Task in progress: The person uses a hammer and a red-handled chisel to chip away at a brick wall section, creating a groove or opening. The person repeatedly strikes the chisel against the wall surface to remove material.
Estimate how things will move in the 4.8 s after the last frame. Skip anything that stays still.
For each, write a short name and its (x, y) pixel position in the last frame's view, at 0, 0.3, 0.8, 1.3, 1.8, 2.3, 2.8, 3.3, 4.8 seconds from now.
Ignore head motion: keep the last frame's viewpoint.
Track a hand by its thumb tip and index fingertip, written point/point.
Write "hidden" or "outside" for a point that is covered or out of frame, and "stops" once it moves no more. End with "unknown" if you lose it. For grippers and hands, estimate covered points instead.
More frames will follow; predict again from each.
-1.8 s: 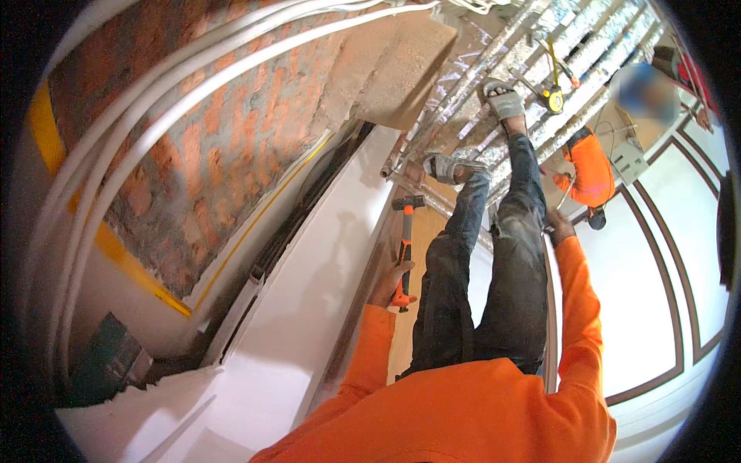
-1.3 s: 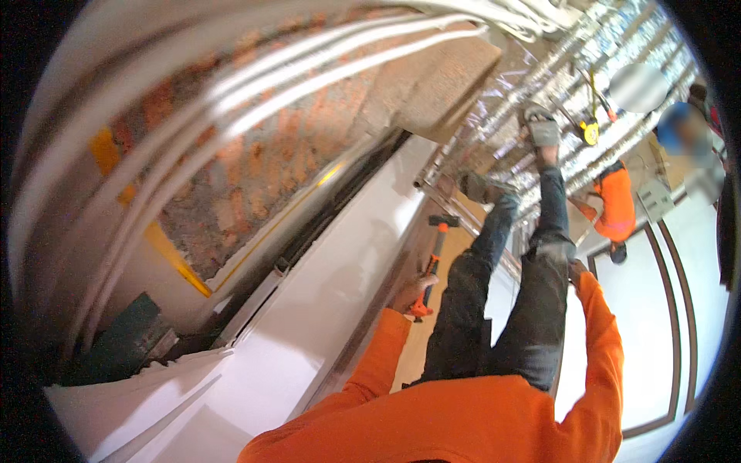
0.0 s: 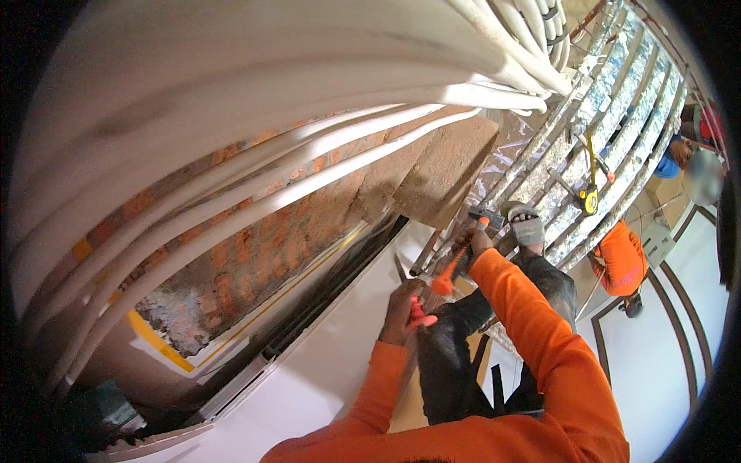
hammer with orange and black handle: (465, 249) (451, 204) (433, 154) (426, 166) (463, 187) (472, 180) (479, 192) (474, 253) (432, 455)
chisel with red grip and hand guard: (413, 304) (426, 253) (416, 201) (402, 244) (256, 279) (280, 300) (253, 296) (255, 300) (240, 302)
left hand: (419, 283)/(419, 289) (423, 233)/(422, 225) (407, 185)/(412, 190) (390, 242)/(391, 228) (255, 281)/(246, 265) (266, 311)/(263, 286) (234, 306)/(232, 290) (236, 307)/(235, 297) (220, 309)/(222, 301)
right hand: (468, 227)/(464, 230) (452, 187)/(449, 191) (424, 134)/(419, 138) (414, 153)/(411, 158) (449, 180)/(445, 181) (457, 171)/(460, 175) (475, 193)/(472, 188) (463, 265)/(464, 259) outside/(428, 460)

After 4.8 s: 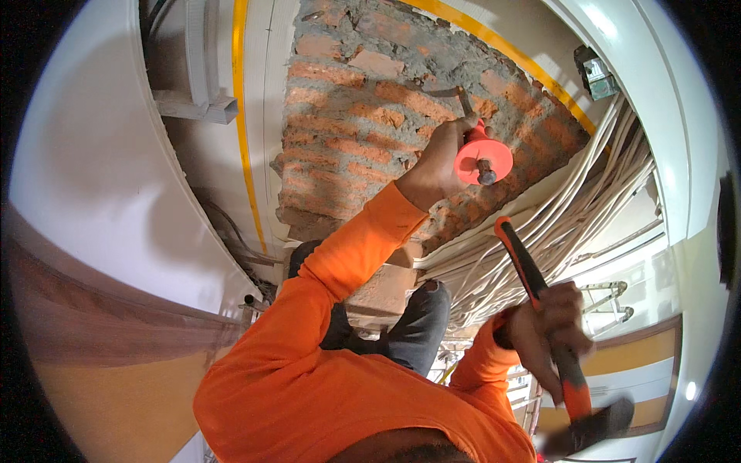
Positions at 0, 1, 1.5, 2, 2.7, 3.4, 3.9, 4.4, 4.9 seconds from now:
hammer with orange and black handle: (555, 336) (532, 326) (549, 334) (546, 330) (541, 333) (543, 329) (577, 342) (547, 329) (485, 287)
chisel with red grip and hand guard: (477, 141) (491, 154) (478, 148) (486, 152) (480, 155) (496, 156) (490, 149) (500, 156) (498, 153)
left hand: (479, 121)/(486, 129) (492, 140)/(494, 147) (481, 126)/(487, 137) (487, 130)/(493, 140) (480, 125)/(489, 140) (495, 130)/(498, 140) (493, 125)/(498, 137) (503, 133)/(504, 142) (496, 128)/(500, 140)
right hand: (558, 406)/(557, 338) (542, 358)/(541, 304) (550, 433)/(557, 371) (556, 359)/(535, 319) (545, 339)/(527, 321) (531, 345)/(536, 302) (572, 424)/(581, 383) (559, 362)/(546, 322) (494, 275)/(495, 264)

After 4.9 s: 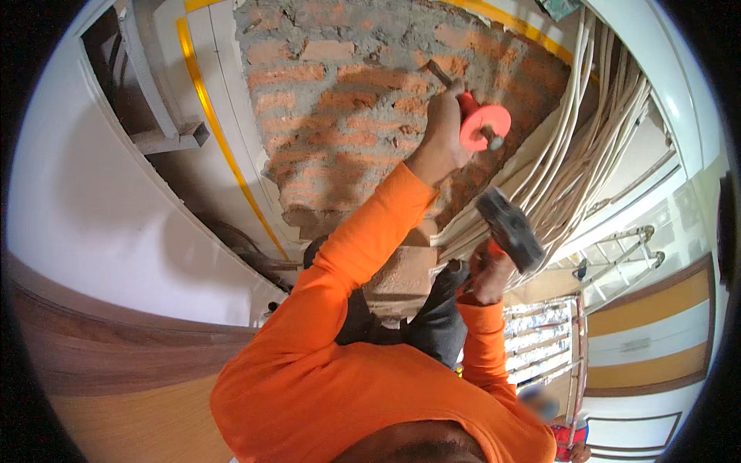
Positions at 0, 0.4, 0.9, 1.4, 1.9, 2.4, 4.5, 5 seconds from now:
hammer with orange and black handle: (492, 255) (592, 302) (613, 322) (549, 280) (497, 229) (549, 273) (467, 295) (445, 283)
chisel with red grip and hand guard: (470, 109) (475, 110) (473, 105) (474, 104) (465, 100) (467, 103) (458, 125) (409, 80)
left hand: (462, 83)/(468, 94) (468, 84)/(475, 96) (459, 80)/(464, 89) (463, 82)/(469, 88) (457, 68)/(466, 73) (457, 78)/(468, 87) (455, 102)/(460, 110) (416, 84)/(415, 74)
right hand: (499, 241)/(499, 228) (588, 380)/(604, 331) (611, 399)/(613, 347) (571, 275)/(547, 267) (507, 234)/(492, 235) (553, 271)/(539, 235) (461, 292)/(461, 283) (441, 289)/(440, 286)

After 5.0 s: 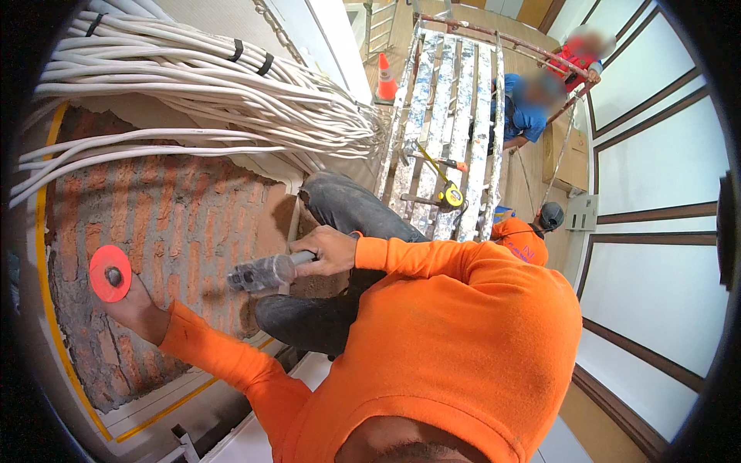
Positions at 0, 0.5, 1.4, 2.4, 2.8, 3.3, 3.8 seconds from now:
hammer with orange and black handle: (295, 260) (311, 242) (207, 204) (137, 221) (133, 173) (192, 139) (167, 182)
chisel with red grip and hand guard: (112, 273) (98, 278) (95, 253) (81, 248) (80, 234) (107, 209) (99, 200)
left hand: (114, 268)/(107, 264) (91, 278)/(91, 267) (82, 262)/(84, 241) (78, 257)/(79, 243) (73, 242)/(77, 234) (94, 219)/(100, 216) (90, 205)/(90, 202)
right hand: (296, 275)/(301, 262) (309, 260)/(309, 250) (167, 253)/(166, 241) (153, 245)/(170, 237) (124, 227)/(137, 222) (187, 99)/(197, 151) (164, 192)/(188, 179)

